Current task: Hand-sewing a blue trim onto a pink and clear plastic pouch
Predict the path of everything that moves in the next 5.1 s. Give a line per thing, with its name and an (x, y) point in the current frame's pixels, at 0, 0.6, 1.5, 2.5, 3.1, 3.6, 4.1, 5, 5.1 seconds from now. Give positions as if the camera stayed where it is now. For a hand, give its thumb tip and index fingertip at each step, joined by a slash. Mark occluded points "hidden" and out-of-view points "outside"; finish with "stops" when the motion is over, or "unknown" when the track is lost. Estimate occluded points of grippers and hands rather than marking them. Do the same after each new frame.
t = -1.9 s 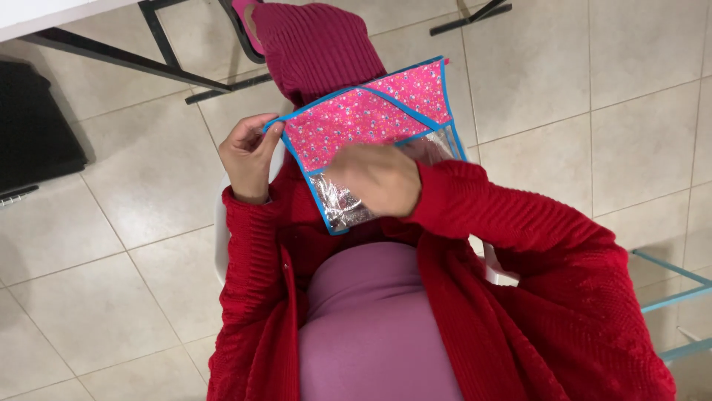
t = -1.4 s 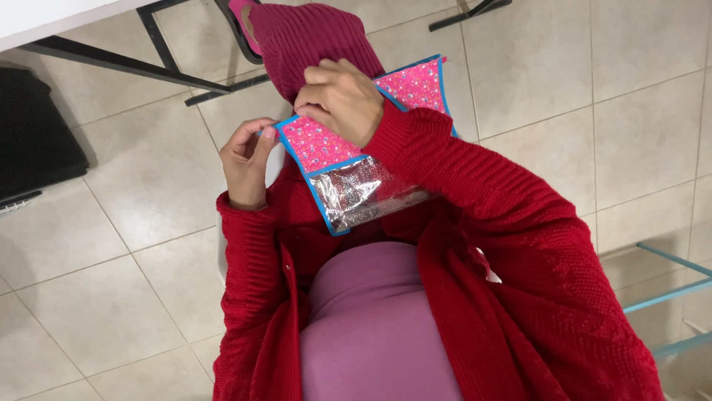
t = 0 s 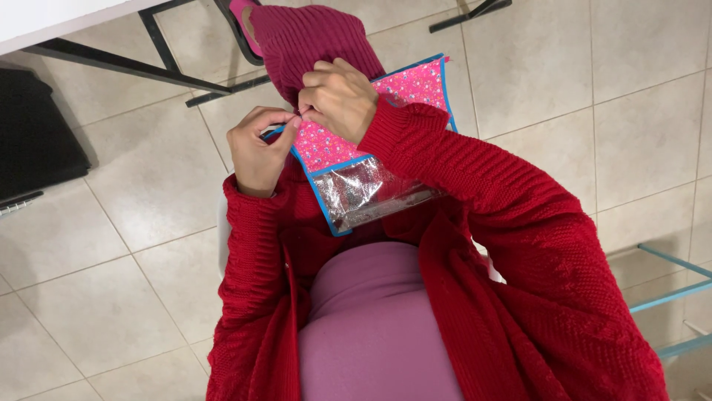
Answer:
pink and clear plastic pouch: (360, 154) (376, 144) (384, 137) (386, 139) (372, 154) stops
blue trim strip: (275, 131) (366, 93) (364, 92) (364, 92) (322, 124) (339, 117) (361, 108) (378, 145) (383, 148)
sewing needle with thread: (299, 116) (305, 125) (309, 127) (306, 125) (306, 122) (306, 74) (345, 28) (313, 110) (315, 110)
right hand: (303, 112)/(310, 111) (319, 133)/(302, 126) (317, 135)/(314, 137) (319, 141)/(314, 145) (308, 117)/(314, 109) (306, 66)/(305, 68) (360, 15)/(352, 14) (318, 115)/(324, 111) (318, 114)/(328, 111)

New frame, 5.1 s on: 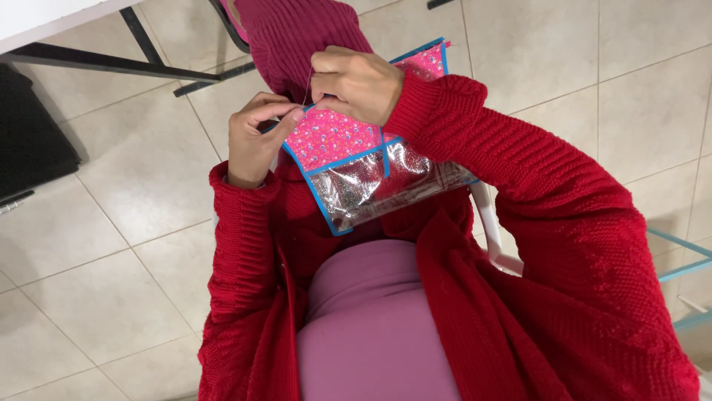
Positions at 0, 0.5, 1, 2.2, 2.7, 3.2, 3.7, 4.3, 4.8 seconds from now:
blue trim strip: (382, 136) (387, 144) (390, 146) (333, 98) (341, 99) (351, 101) (351, 101) (353, 118) (354, 116)
right hand: (312, 102)/(322, 99) (317, 81)/(331, 96) (312, 95)/(316, 98) (302, 81)/(309, 90) (303, 82)/(310, 90) (302, 83)/(308, 90) (303, 83)/(308, 91) (304, 88)/(309, 102) (300, 83)/(308, 95)

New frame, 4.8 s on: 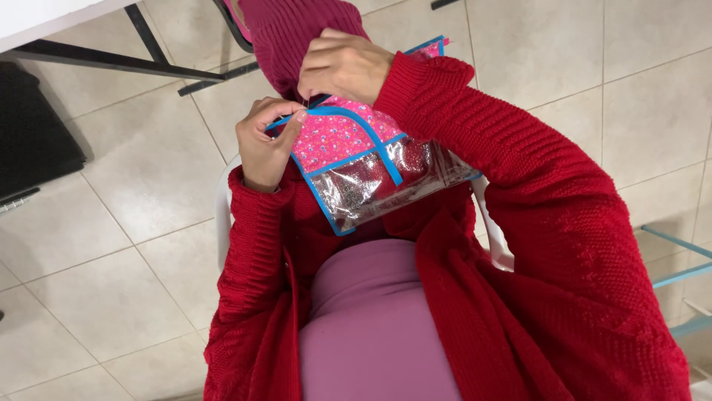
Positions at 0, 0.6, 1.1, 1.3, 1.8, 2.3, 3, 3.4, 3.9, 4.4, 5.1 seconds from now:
blue trim strip: (354, 116) (353, 116) (332, 121) (319, 109) (371, 58) (337, 78) (305, 107) (309, 107) (309, 105) (320, 99) (356, 65)
sewing needle with thread: (306, 102) (308, 112) (304, 113) (302, 113) (298, 114) (328, 193) hidden hidden hidden hidden hidden
left hand: (303, 112)/(304, 112) (306, 119)/(306, 119) (303, 124)/(306, 124) (298, 115)/(301, 117) (298, 113)/(298, 117) (296, 107)/(292, 99) (296, 112)/(299, 107) (292, 111)/(299, 103) (304, 98)/(304, 98) (309, 100)/(311, 104) (314, 92)/(317, 99)
right hand: (301, 83)/(309, 95) (310, 76)/(313, 82) (330, 119)/(340, 113) (336, 85)/(333, 94) (290, 102)/(305, 112) (339, 200)/(335, 203) (307, 99)/(307, 99) (317, 98)/(319, 98) (321, 96)/(322, 99) (329, 88)/(330, 92) (316, 101)/(330, 127)

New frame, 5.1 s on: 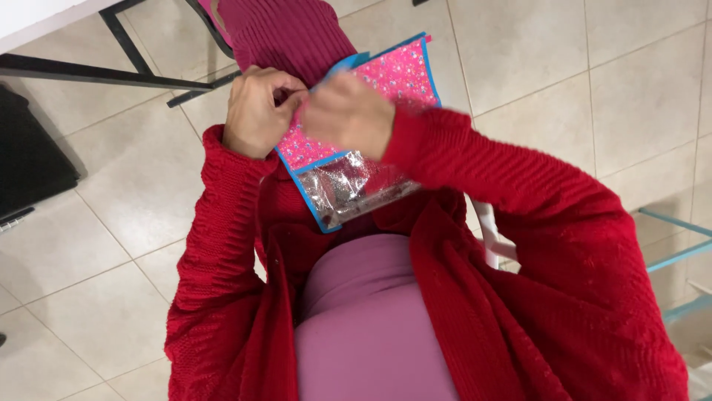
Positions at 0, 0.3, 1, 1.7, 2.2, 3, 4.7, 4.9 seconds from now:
blue trim strip: (343, 65) (342, 67) (340, 70) (342, 70) (342, 70) (362, 52) (344, 77) (323, 95)
sewing needle with thread: hidden hidden (323, 109) (323, 103) (323, 104) (312, 94) (353, 31) (325, 84)
right hand: (304, 102)/(319, 127) (306, 165)/(323, 167) (326, 115)/(333, 116) (332, 117)/(335, 116) (336, 120)/(336, 116) (323, 90)/(330, 98) (326, 49)/(322, 46) (324, 96)/(320, 87)

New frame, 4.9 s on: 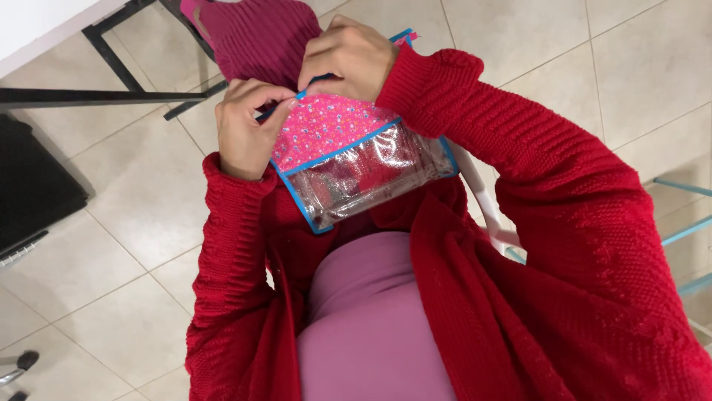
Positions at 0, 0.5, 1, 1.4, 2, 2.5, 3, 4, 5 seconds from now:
blue trim strip: (303, 95) (307, 97) (308, 96) (312, 97) (328, 88) (345, 74) (323, 89) stops
sewing needle with thread: (304, 82) (305, 85) (307, 78) (308, 73) (296, 78) (301, 29) (298, 85) (305, 84) (304, 92)
right hand: (303, 95)/(300, 87) (315, 93)/(316, 89) (312, 91)/(316, 89) (316, 94)/(316, 92) (294, 82)/(303, 75) (305, 16)/(291, 21) (297, 67)/(300, 79) (301, 73)/(309, 81) (301, 78)/(312, 87)

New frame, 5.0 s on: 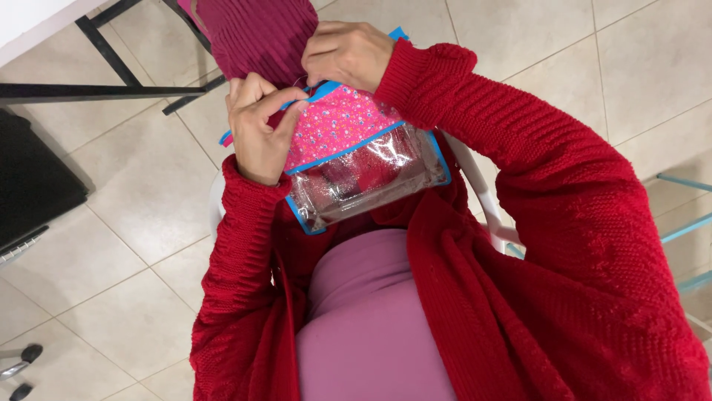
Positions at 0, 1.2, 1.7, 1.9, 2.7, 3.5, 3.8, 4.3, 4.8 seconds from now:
pink and clear plastic pouch: (358, 139) (351, 136) (347, 130) (349, 130) (353, 139) (348, 137) stops
blue trim strip: (325, 89) (343, 55) (343, 56) (345, 52) (315, 87) (310, 85) (354, 40) (349, 43) (346, 44)
sewing needle with thread: (306, 87) (288, 118) (314, 150) (312, 139) hidden hidden hidden hidden (317, 96)
left hand: (306, 97)/(307, 95) (286, 93)/(287, 91) (282, 92)/(285, 88) (298, 88)/(299, 80) (304, 88)/(308, 90) (305, 88)/(304, 85) (297, 82)/(304, 78) (303, 83)/(305, 86) (303, 87)/(304, 89)
right hand: (303, 72)/(313, 82) (280, 125)/(287, 129) (315, 148)/(317, 152) (313, 126)/(308, 131) (313, 85)/(318, 83) (318, 73)/(316, 79) (292, 84)/(303, 102) (285, 129)/(291, 135) (323, 103)/(326, 104)

